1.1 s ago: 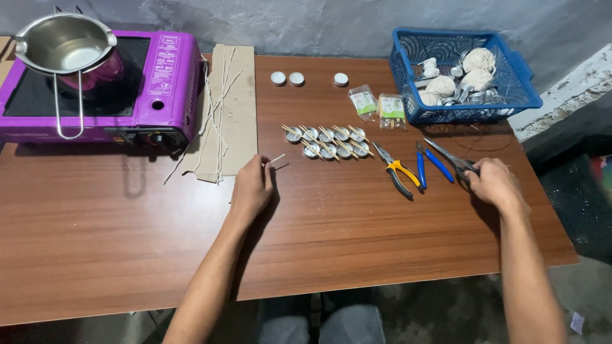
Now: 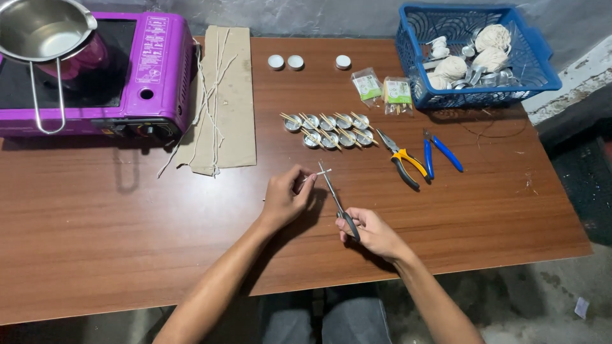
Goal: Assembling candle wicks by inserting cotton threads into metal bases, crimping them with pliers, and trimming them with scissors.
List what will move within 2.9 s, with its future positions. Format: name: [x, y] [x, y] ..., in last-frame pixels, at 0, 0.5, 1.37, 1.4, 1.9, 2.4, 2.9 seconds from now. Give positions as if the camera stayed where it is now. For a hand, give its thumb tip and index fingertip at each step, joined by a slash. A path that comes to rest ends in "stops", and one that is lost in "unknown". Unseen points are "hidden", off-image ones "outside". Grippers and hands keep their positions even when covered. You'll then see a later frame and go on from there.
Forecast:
black-handled scissors: [340, 207] [337, 205] [337, 199] [337, 199] [337, 198] [347, 195] [426, 179]
short white cotton wick: [315, 175] [318, 177] [320, 181] [320, 181] [320, 178] [311, 172] [242, 139]
left hand: [315, 179]/[315, 177] [319, 180]/[319, 179] [324, 182]/[320, 182] [324, 182]/[320, 182] [323, 181]/[320, 181] [314, 174]/[316, 172] [244, 146]/[242, 134]
right hand: [332, 220]/[338, 229] [332, 218]/[340, 228] [337, 209]/[340, 230] [338, 208]/[340, 230] [335, 208]/[340, 227] [364, 189]/[350, 224] [411, 198]/[408, 195]

